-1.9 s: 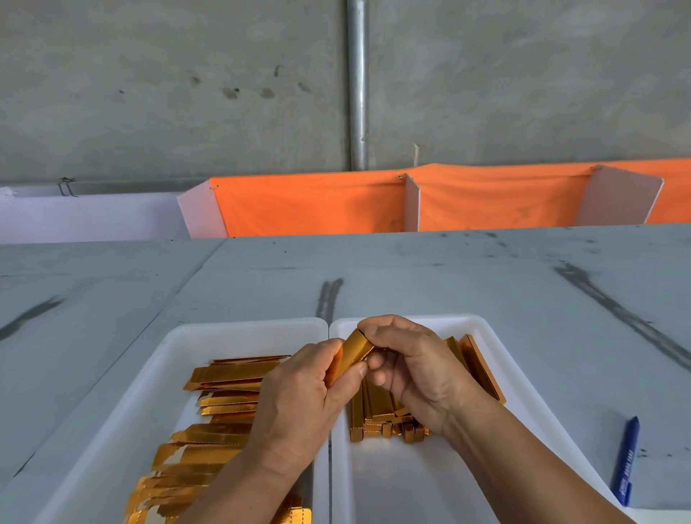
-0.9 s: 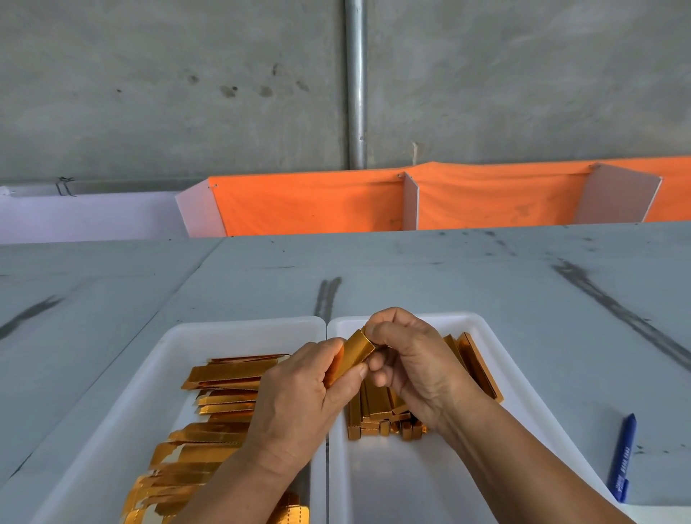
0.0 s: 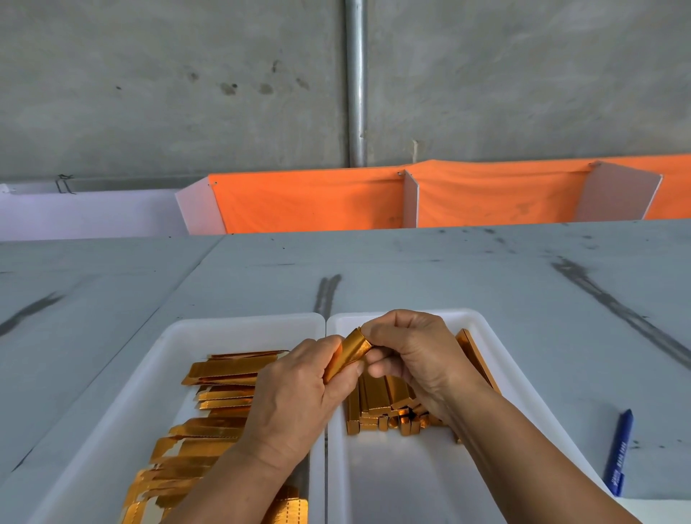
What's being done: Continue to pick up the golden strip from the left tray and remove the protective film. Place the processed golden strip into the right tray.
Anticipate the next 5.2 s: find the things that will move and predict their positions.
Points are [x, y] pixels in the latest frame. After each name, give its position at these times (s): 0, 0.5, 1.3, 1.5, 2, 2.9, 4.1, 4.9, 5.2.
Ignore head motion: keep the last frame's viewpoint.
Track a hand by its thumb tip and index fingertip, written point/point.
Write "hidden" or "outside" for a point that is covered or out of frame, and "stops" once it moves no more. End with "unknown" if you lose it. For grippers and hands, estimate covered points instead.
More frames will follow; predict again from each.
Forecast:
golden cardboard sleeve: [340, 362] [335, 358] [332, 357] [329, 355] [330, 355] [339, 350] [381, 363] [361, 366] [365, 367]
left hand: [366, 364]/[347, 353] [363, 361]/[343, 344] [357, 360]/[338, 349] [354, 356]/[336, 349] [353, 356]/[336, 351] [360, 356]/[349, 329] [274, 342]/[282, 324] [293, 435]/[311, 401] [302, 419]/[315, 403]
right hand: [360, 331]/[359, 335] [365, 332]/[353, 326] [364, 339]/[344, 328] [352, 340]/[342, 325] [347, 334]/[342, 331] [367, 320]/[361, 318] [392, 328]/[386, 308] [367, 341]/[365, 315] [369, 368]/[358, 372]

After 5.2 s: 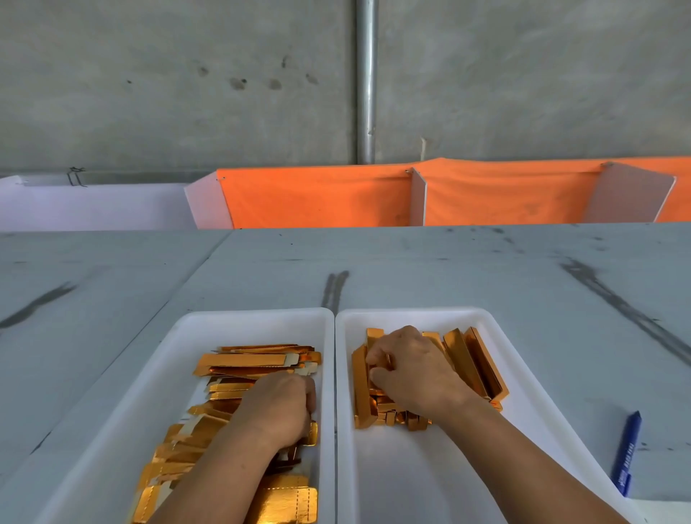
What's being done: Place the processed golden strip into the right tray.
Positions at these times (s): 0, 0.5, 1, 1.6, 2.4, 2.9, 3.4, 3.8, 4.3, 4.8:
golden cardboard sleeve: hidden [305, 355] [334, 369] [336, 357] [340, 356] [344, 354] [341, 342] [341, 344] [345, 348] [345, 349]
left hand: [310, 412]/[324, 397] [291, 319]/[300, 317] [319, 329]/[327, 312] [364, 364]/[350, 324] [374, 364]/[354, 335] [369, 359]/[353, 333] [357, 348]/[347, 345] [358, 347]/[345, 344] [366, 353]/[353, 338] [368, 352]/[354, 338]
right hand: [377, 364]/[367, 367] [368, 346]/[356, 342] [367, 331]/[360, 335] [368, 339]/[352, 332] [379, 328]/[361, 328] [380, 323]/[366, 321] [365, 325]/[369, 322] [362, 333]/[357, 327] [370, 336]/[363, 341] [361, 329]/[357, 326]

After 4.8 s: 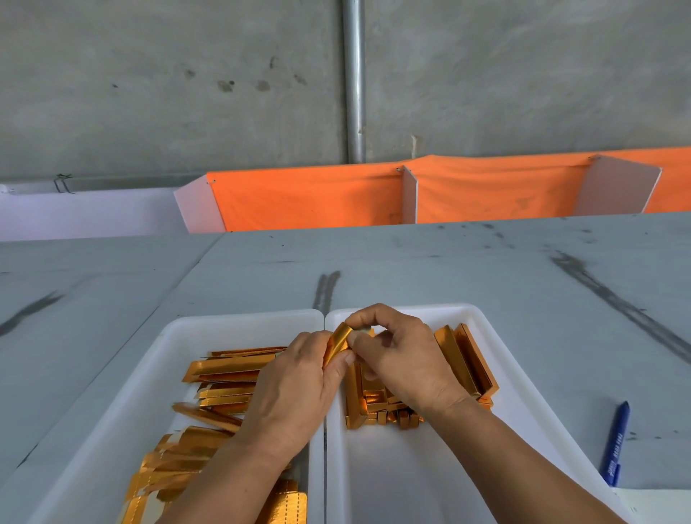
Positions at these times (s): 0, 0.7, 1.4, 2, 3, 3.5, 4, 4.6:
left hand: [354, 352]/[342, 339] [354, 354]/[341, 340] [359, 360]/[345, 335] [363, 360]/[347, 338] [363, 364]/[350, 334] [360, 357]/[348, 331] stops
right hand: [349, 329]/[344, 327] [378, 304]/[364, 306] [353, 322]/[351, 329] [356, 325]/[357, 331] [356, 327]/[358, 335] [357, 326]/[350, 328] [356, 321]/[351, 328] [355, 325]/[353, 335]

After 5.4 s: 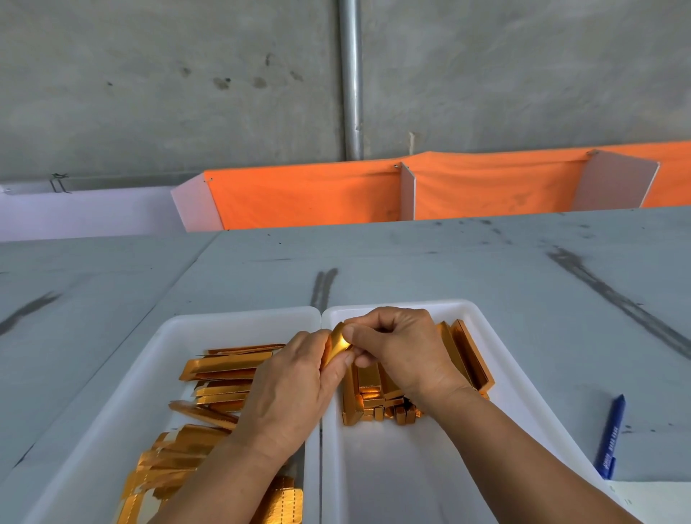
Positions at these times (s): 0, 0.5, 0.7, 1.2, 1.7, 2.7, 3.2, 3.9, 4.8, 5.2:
golden cardboard sleeve: [333, 348] [337, 353] [339, 355] [320, 305] [313, 338] [332, 341] [320, 336] [322, 348] [329, 353] [330, 354]
left hand: [353, 354]/[341, 331] [357, 356]/[344, 330] [360, 360]/[349, 322] [304, 314]/[283, 295] [295, 322]/[319, 321] [342, 341]/[329, 312] [340, 341]/[323, 325] [342, 346]/[328, 325] [356, 353]/[340, 329] [355, 355]/[341, 328]
right hand: [344, 326]/[343, 330] [348, 327]/[350, 333] [347, 328]/[344, 332] [358, 316]/[358, 317] [330, 335]/[334, 337] [356, 316]/[360, 324] [353, 320]/[353, 320] [336, 334]/[334, 331] [349, 318]/[343, 309] [356, 323]/[349, 328]

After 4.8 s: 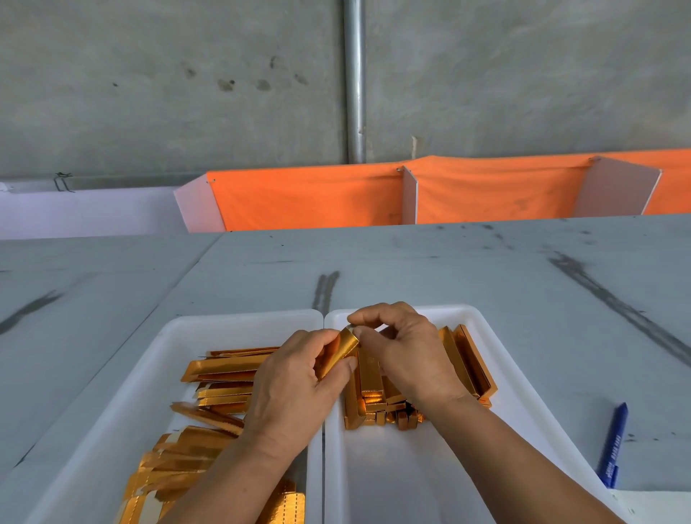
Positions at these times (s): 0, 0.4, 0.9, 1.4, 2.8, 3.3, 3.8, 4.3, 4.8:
left hand: [359, 357]/[343, 333] [358, 359]/[344, 332] [354, 353]/[338, 325] [342, 346]/[330, 326] [360, 358]/[346, 331] [359, 362]/[347, 333] [354, 359]/[341, 330] [350, 359]/[335, 330] [351, 356]/[332, 327]
right hand: [352, 322]/[347, 313] [359, 327]/[352, 332] [357, 326]/[340, 325] [344, 337]/[329, 319] [354, 326]/[353, 330] [356, 327]/[350, 333] [359, 331]/[344, 325] [351, 331]/[347, 332] [350, 330]/[346, 327]

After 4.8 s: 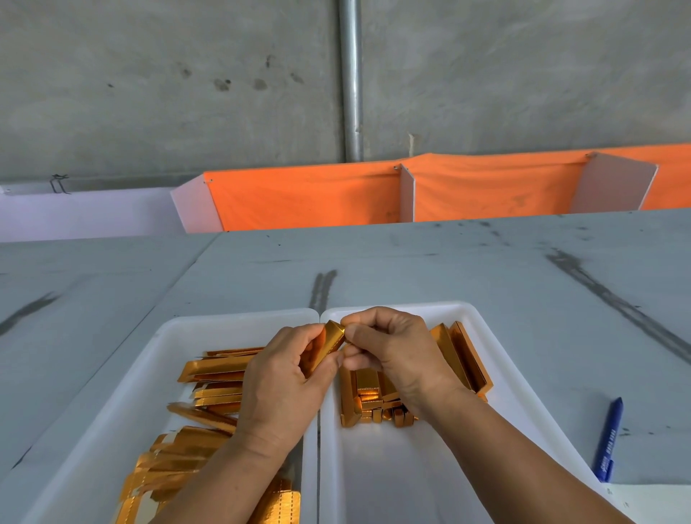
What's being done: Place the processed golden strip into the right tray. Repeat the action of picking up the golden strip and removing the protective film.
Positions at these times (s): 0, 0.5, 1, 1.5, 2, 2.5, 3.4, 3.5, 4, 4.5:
golden cardboard sleeve: [321, 350] [318, 351] [321, 353] [323, 349] [339, 344] hidden hidden hidden hidden hidden
golden cardboard sleeve: hidden hidden hidden hidden hidden [283, 369] [326, 336] [332, 343] [329, 347] [330, 340]
left hand: [346, 354]/[327, 326] [343, 354]/[325, 329] [348, 359]/[333, 330] [347, 354]/[331, 326] [352, 345]/[329, 305] [270, 382]/[272, 352] [337, 350]/[323, 338] [343, 359]/[329, 340] [352, 358]/[337, 343] [348, 354]/[328, 353]
right hand: [344, 329]/[341, 325] [342, 337]/[334, 331] [341, 334]/[340, 338] [351, 317]/[345, 326] [367, 323]/[361, 318] [403, 311]/[404, 288] [358, 303]/[354, 298] [359, 316]/[353, 301] [362, 319]/[345, 313] [364, 311]/[351, 302]

